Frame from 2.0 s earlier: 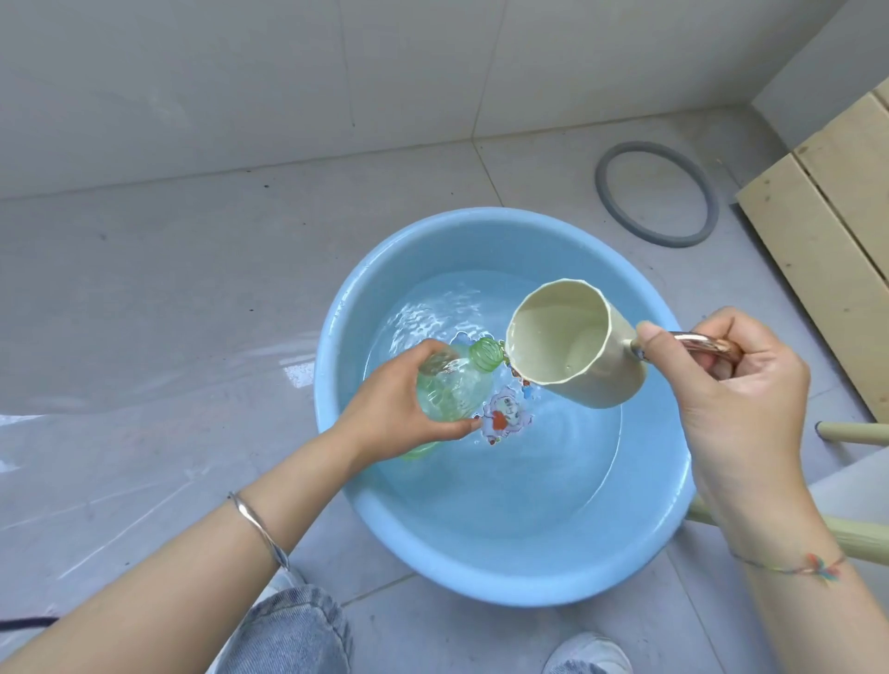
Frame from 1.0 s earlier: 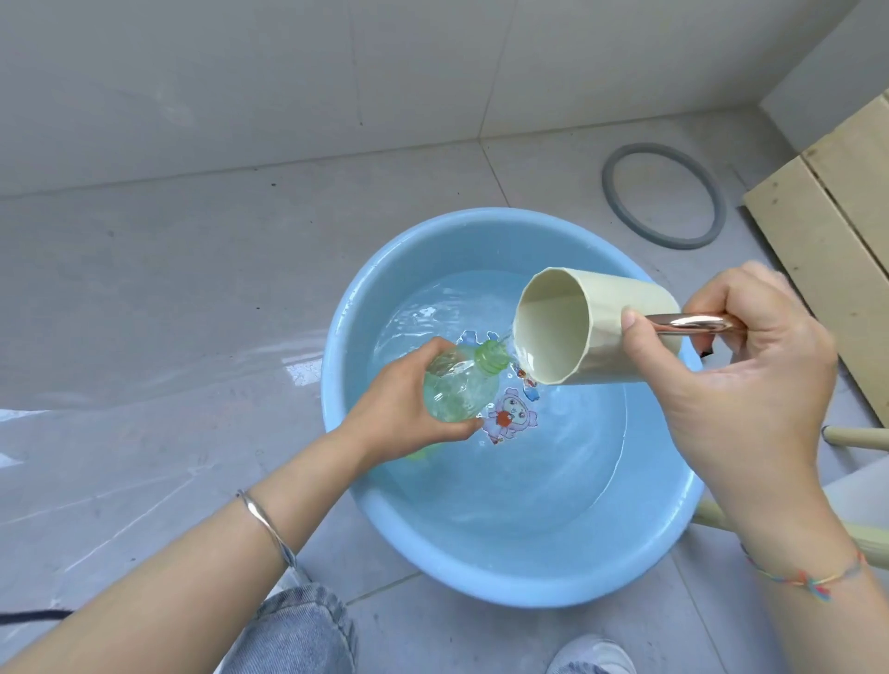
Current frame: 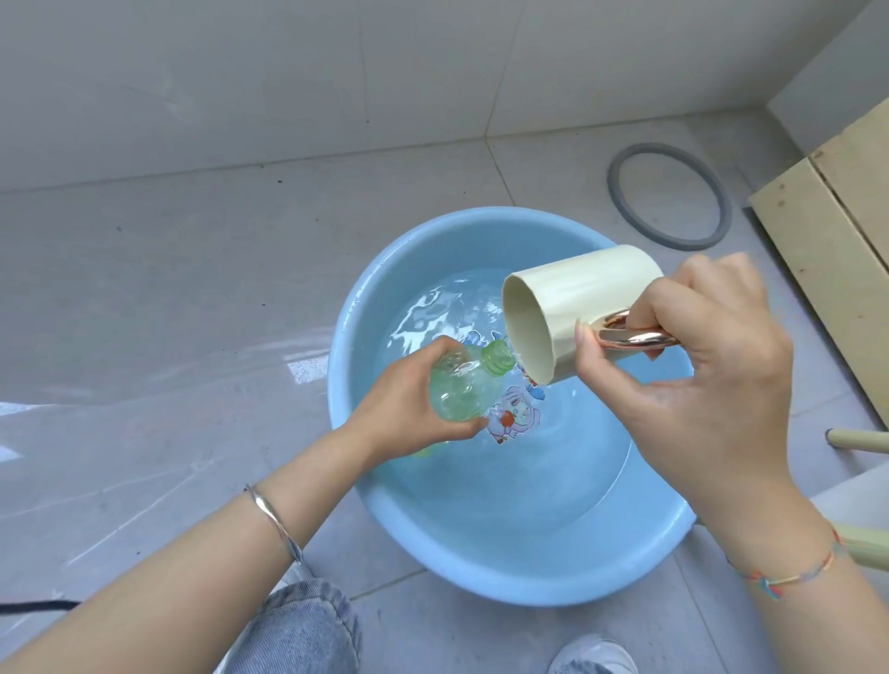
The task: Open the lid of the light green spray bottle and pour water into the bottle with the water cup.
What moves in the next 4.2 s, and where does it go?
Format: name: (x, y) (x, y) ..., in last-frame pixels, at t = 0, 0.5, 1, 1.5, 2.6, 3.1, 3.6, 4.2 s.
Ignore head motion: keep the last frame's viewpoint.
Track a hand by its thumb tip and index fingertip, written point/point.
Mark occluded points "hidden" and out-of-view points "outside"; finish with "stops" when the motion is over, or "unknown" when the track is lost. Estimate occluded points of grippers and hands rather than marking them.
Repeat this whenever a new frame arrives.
cream cup with rose-gold handle: (581, 310) (568, 311) (592, 402) (572, 412) (587, 330) (590, 320) (577, 311) (623, 344)
right hand: (590, 316)/(638, 346) (576, 323)/(622, 359) (604, 390)/(637, 405) (586, 396)/(621, 417) (626, 317)/(687, 361) (621, 315)/(667, 353) (583, 323)/(628, 360) (659, 333)/(694, 368)

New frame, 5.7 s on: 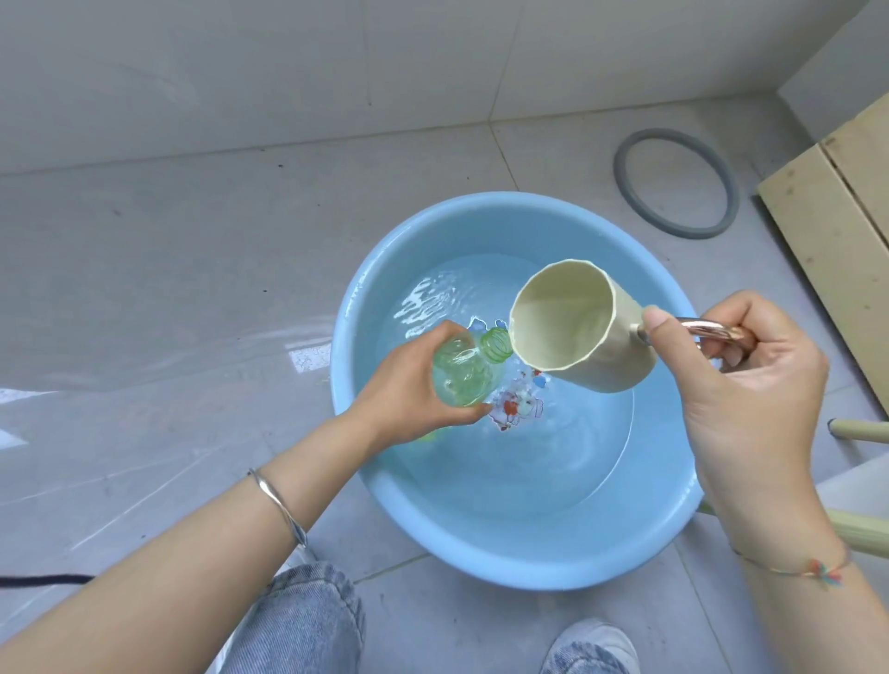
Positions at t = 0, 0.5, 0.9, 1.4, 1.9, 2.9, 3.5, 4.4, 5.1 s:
right hand: (655, 310)/(706, 357) (627, 309)/(688, 357) (619, 306)/(672, 346) (597, 309)/(639, 344) (639, 297)/(680, 340) (601, 374)/(643, 406) (644, 311)/(695, 355) (621, 307)/(669, 349) (601, 310)/(646, 345)

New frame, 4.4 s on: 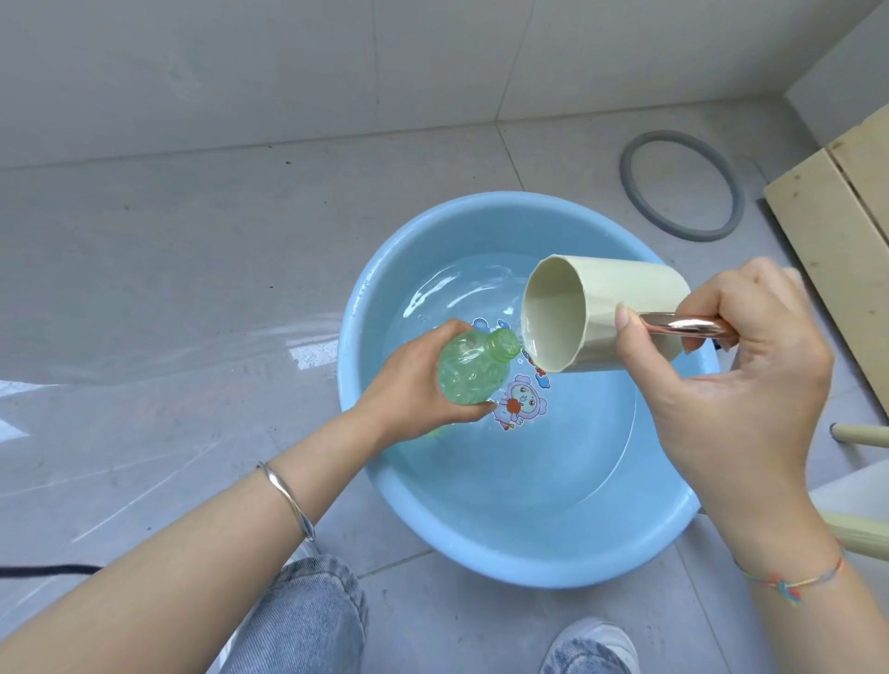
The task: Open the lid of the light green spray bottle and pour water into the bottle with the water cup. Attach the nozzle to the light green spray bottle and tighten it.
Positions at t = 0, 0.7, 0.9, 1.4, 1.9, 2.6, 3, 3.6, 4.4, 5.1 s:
light green textured spray bottle: (472, 367) (472, 367) (472, 367) (470, 362) (564, 276) hidden hidden hidden hidden hidden
left hand: (495, 406)/(478, 343) (497, 405)/(480, 343) (496, 405)/(480, 344) (501, 402)/(480, 337) (622, 339)/(612, 219) unknown
right hand: (630, 307)/(676, 349) (609, 310)/(654, 345) (602, 311)/(645, 343) (653, 294)/(701, 340) outside unknown

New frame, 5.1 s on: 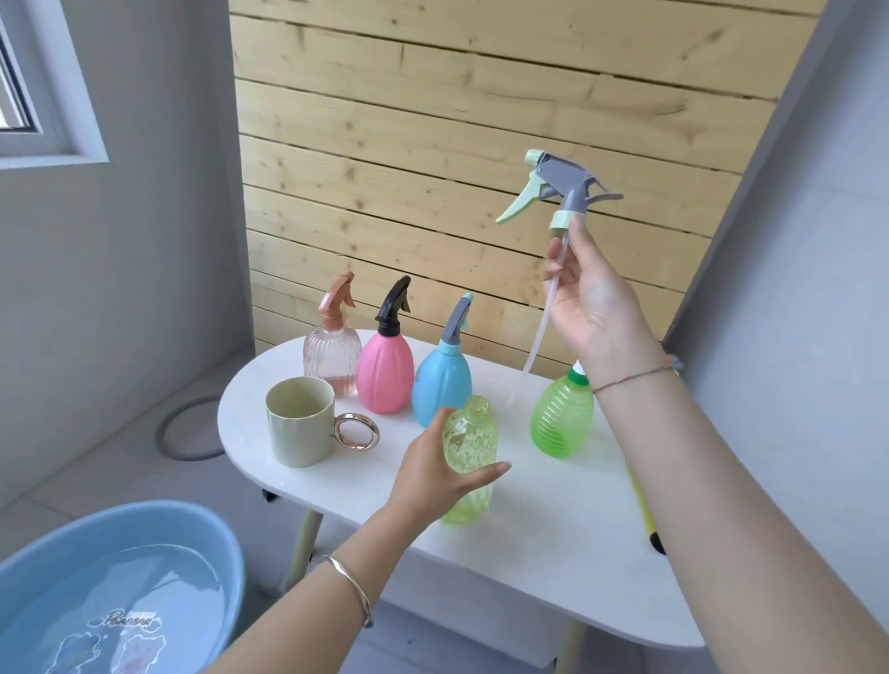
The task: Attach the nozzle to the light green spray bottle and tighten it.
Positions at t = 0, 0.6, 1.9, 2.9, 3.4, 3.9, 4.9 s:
light green textured spray bottle: (468, 459) (469, 459) (458, 468) stops
grey and pale green spray nozzle: (561, 183) (497, 262) (480, 368) (482, 370) (482, 372) (481, 369) (487, 374)
left hand: (508, 464)/(460, 416) (509, 463)/(465, 419) (497, 356)/(492, 361) (497, 355)/(491, 355) (497, 357)/(491, 357) (485, 356)/(477, 352) (470, 485)/(460, 431)
right hand: (561, 223)/(558, 225) (500, 308)/(503, 290) (461, 413)/(472, 392) (462, 415)/(467, 396) (450, 405)/(472, 398) (458, 414)/(456, 387) (468, 417)/(458, 389)

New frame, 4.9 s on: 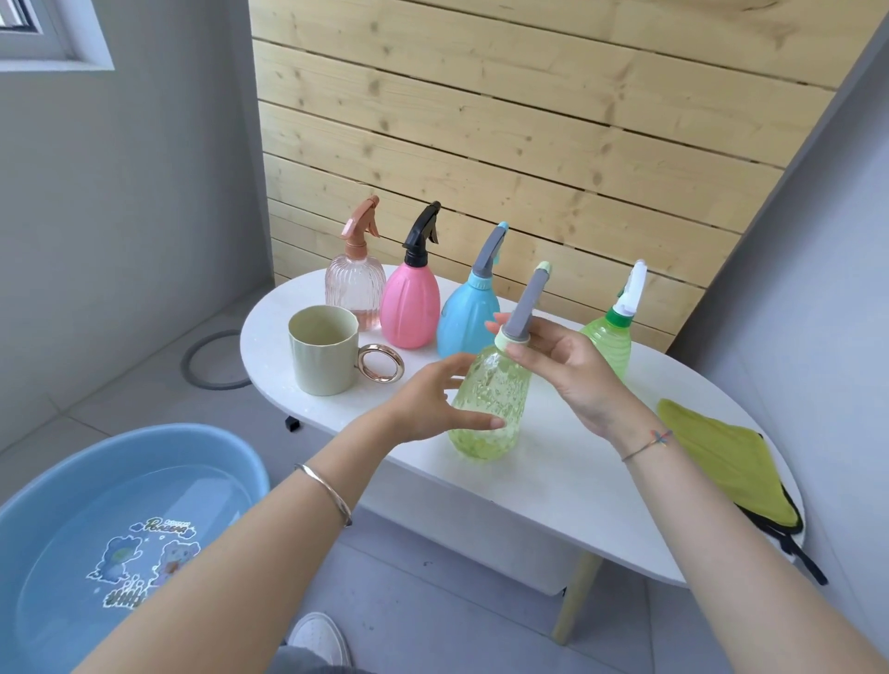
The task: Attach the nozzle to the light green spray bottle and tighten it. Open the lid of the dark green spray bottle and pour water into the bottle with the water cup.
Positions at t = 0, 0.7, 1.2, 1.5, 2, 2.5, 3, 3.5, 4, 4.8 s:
light green textured spray bottle: (490, 403) (492, 406) (494, 401) (530, 357) (536, 339) stops
grey and pale green spray nozzle: (525, 306) (528, 309) (530, 303) (576, 253) (571, 255) (562, 255) stops
dark green ribbed spray bottle: (607, 347) (607, 347) (607, 347) (607, 347) (607, 347) (607, 347) (607, 347) (619, 364) (642, 353) (573, 300)
white and green spray nozzle: (629, 293) (629, 293) (629, 293) (629, 293) (629, 293) (629, 293) (629, 293) (659, 295) (658, 235) (643, 181)
left hand: (499, 421)/(489, 368) (503, 433)/(486, 367) (516, 434)/(494, 372) (477, 319)/(466, 308) (495, 325)/(463, 296) (495, 325)/(462, 296) (503, 325)/(473, 300) (593, 385)/(539, 325) (580, 360)/(567, 354) (500, 282)/(529, 320)
right hand: (502, 350)/(492, 322) (494, 352)/(500, 326) (495, 341)/(507, 317) (548, 288)/(553, 269) (545, 286)/(550, 273) (538, 286)/(543, 272) (610, 308)/(666, 272) (611, 312)/(628, 312) (636, 266)/(598, 270) (601, 216)/(572, 216)

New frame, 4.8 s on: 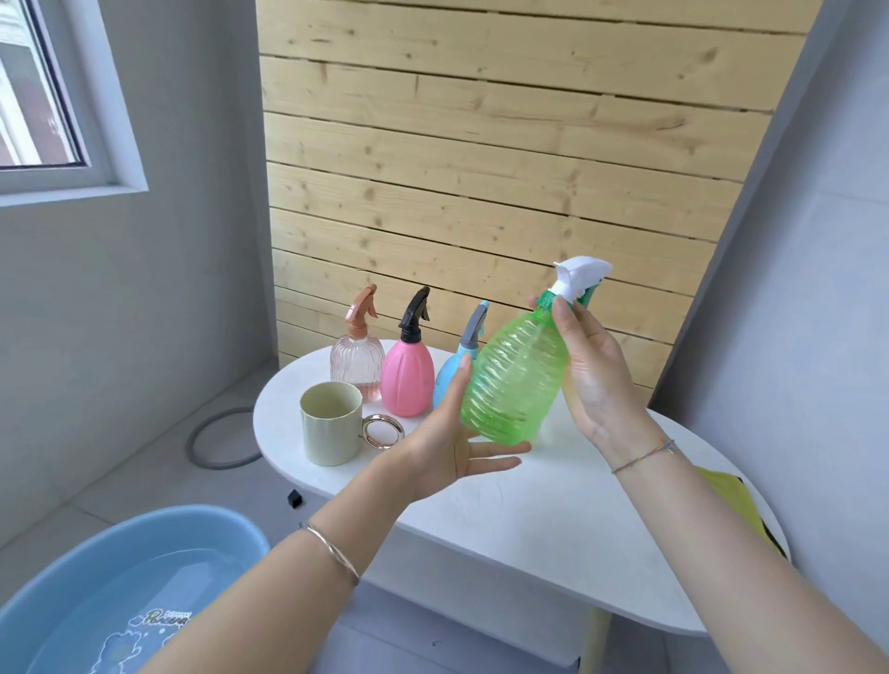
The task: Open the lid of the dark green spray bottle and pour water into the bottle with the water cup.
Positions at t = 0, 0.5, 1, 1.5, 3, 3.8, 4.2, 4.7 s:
cream cup with rose-gold handle: (332, 422) (332, 422) (332, 422) (332, 422) (328, 421) (153, 555) (184, 598) (185, 616)
dark green ribbed spray bottle: (515, 378) (523, 379) (503, 414) (451, 446) (222, 466) (17, 600) (46, 641) (43, 656)
white and green spray nozzle: (576, 279) (573, 283) (571, 276) (539, 305) (464, 462) hidden hidden hidden
left hand: (480, 356)/(510, 385) (495, 362)/(495, 345) (501, 382)/(522, 394) (473, 435)/(471, 420) (253, 457)/(253, 435) (58, 585)/(45, 574) (85, 630)/(61, 622) (87, 646)/(54, 635)
right hand: (551, 304)/(532, 302) (546, 305)/(538, 302) (568, 284)/(536, 290) (538, 327)/(532, 317) (380, 415)/(372, 434) (167, 518)/(180, 532) (181, 576)/(206, 576) (183, 597)/(206, 597)

